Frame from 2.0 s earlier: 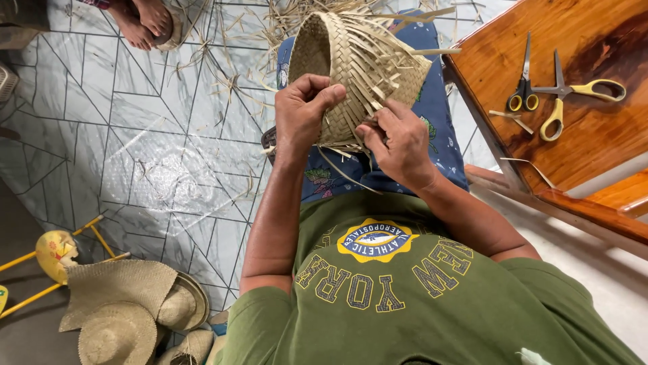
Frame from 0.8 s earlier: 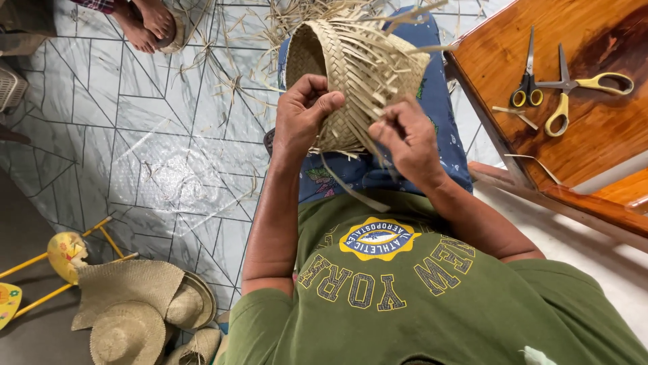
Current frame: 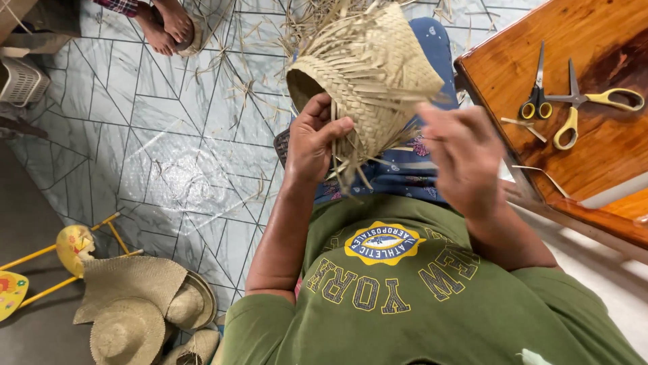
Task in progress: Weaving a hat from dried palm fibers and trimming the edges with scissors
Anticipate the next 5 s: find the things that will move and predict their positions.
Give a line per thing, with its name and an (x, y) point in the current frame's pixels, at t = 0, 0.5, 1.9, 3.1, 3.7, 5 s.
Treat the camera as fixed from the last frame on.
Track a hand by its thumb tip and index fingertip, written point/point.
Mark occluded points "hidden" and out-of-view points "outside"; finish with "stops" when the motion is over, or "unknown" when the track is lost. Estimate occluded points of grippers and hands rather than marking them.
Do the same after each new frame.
left hand: (351, 123)/(340, 99) (355, 131)/(342, 120) (353, 104)/(342, 108) (327, 94)/(333, 87) (340, 94)/(342, 100) (351, 112)/(348, 110)
right hand: (423, 131)/(420, 112) (364, 132)/(364, 109) (383, 138)/(370, 105) (400, 142)/(380, 124) (400, 145)/(381, 122) (399, 137)/(372, 119)

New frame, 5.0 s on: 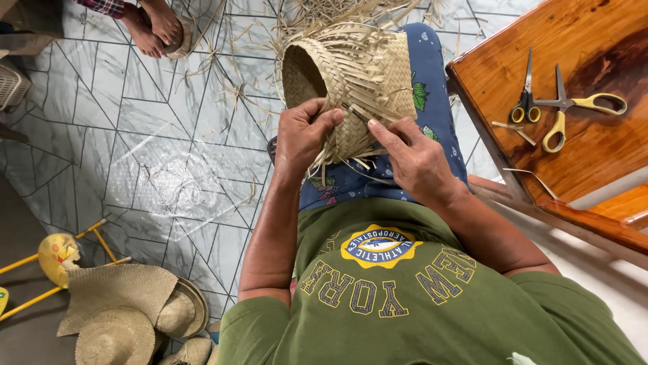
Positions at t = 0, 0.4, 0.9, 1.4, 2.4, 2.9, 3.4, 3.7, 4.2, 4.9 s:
woven palm fiber hat: (348, 86) (345, 87) (345, 87) (351, 82) (341, 67) (344, 76) (346, 81) (350, 93) (355, 97) (353, 98)
small black-handled scissors: (526, 94) (526, 94) (526, 94) (532, 90) (539, 84) (542, 95) (544, 58) (424, 49) (387, 69) (383, 72)
clear ballpoint pen with blue end: (362, 116) (365, 119) (367, 128) (365, 116) (362, 90) (368, 81) (375, 89) (383, 116) (366, 141) (376, 145)
left hand: (342, 114)/(339, 112) (342, 124)/(337, 125) (338, 118)/(324, 128) (351, 114)/(336, 121) (312, 74)/(307, 80) (298, 66)/(299, 78) (307, 72)/(306, 74) (330, 91)/(326, 85) (327, 97)/(322, 93) (330, 96)/(321, 96)
right hand: (391, 138)/(364, 121) (387, 130)/(370, 120) (391, 134)/(373, 126) (384, 134)/(362, 127) (534, 93)/(531, 86) (531, 110)/(546, 103) (517, 91)/(524, 61) (453, 49)/(436, 23) (434, 61)/(398, 51) (420, 65)/(393, 57)

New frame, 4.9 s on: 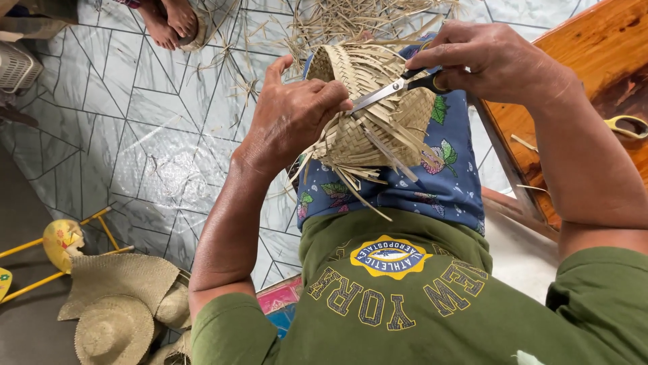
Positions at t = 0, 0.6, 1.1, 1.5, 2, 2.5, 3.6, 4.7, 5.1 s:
woven palm fiber hat: (370, 105) (368, 106) (368, 107) (369, 109) (366, 114) (371, 84) (368, 98) (378, 92) (373, 96)
small black-handled scissors: (405, 82) (399, 86) (397, 88) (402, 97) (404, 107) (598, 81) (588, 90) stops
left hand: (348, 103)/(339, 102) (349, 99)/(336, 99) (353, 99)/(340, 102) (282, 72)/(291, 88) (338, 93)/(347, 90) (332, 97)/(339, 81) (356, 94)/(340, 95) (389, 184)/(398, 192) (370, 151)/(363, 134)
right hand: (440, 77)/(414, 67) (429, 82)/(406, 73) (426, 85)/(405, 75) (425, 100)/(408, 81) (420, 108)/(409, 87) (587, 96)/(601, 86) (430, 194)/(436, 158) (409, 125)/(403, 118) (401, 136)/(396, 127)

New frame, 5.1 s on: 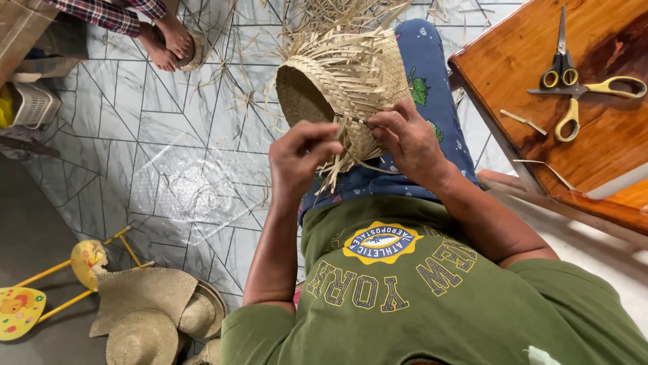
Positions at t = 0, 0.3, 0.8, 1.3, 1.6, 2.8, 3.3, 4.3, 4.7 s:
woven palm fiber hat: (343, 91) (343, 90) (343, 96) (343, 94) (341, 95) (342, 97) (338, 89) (350, 84) (347, 73)
clear ballpoint pen with blue end: hidden hidden hidden hidden hidden hidden (382, 133) (464, 138) (507, 140)
left hand: (344, 145)/(335, 129) (329, 132)/(328, 128) (325, 130)/(323, 129) (331, 126)/(329, 126) (337, 127)/(324, 123) (334, 124)/(328, 133) (309, 106)/(306, 113) (359, 103)/(353, 85) (359, 80)/(341, 61)
right hand: (375, 127)/(369, 118) (375, 125)/(369, 117) (377, 127)/(368, 119) (377, 126)/(365, 119) (375, 131)/(364, 122) (374, 137)/(359, 130) (399, 138)/(390, 131) (417, 155)/(409, 151) (440, 146)/(426, 138)

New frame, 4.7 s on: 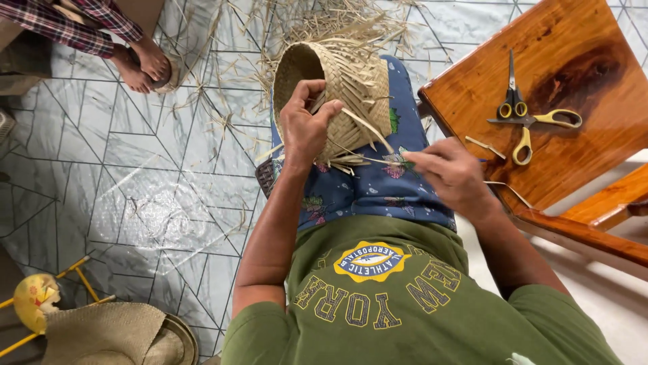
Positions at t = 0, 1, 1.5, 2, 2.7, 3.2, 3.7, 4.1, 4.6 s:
woven palm fiber hat: (332, 97) (337, 102) (339, 104) (334, 107) (330, 108) (334, 110) (344, 106) (339, 106) (338, 106)
left hand: (344, 104)/(328, 86) (328, 114)/(321, 113) (309, 107)/(314, 122) (329, 132)/(314, 106) (323, 123)/(312, 116) (321, 122)/(313, 121) (329, 92)/(330, 102) (341, 124)/(332, 105) (338, 106)/(331, 110)
right hand: (417, 165)/(405, 157) (343, 148)/(355, 142) (338, 148)/(344, 151) (350, 143)/(350, 143) (346, 140)/(350, 148) (340, 148)/(350, 149) (343, 147)/(351, 153) (348, 135)/(351, 146) (349, 139)/(352, 148)

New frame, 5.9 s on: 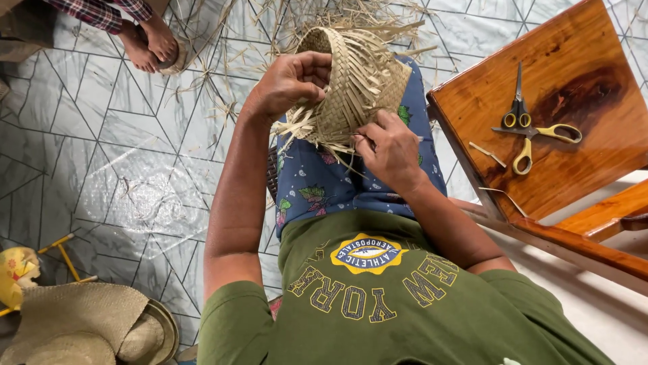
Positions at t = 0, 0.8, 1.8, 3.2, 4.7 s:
woven palm fiber hat: (350, 85) (345, 79) (345, 105) (339, 99) (337, 106)
clear ballpoint pen with blue end: hidden hidden hidden (345, 126) (353, 143)
left hand: (317, 97)/(335, 66) (343, 91)/(336, 99) (329, 121)/(316, 97) (328, 122)/(320, 111) (327, 139)/(324, 147)
right hand: (358, 136)/(360, 133) (363, 130)/(371, 127) (374, 146)/(355, 122) (372, 139)/(349, 125) (366, 147)/(358, 142)

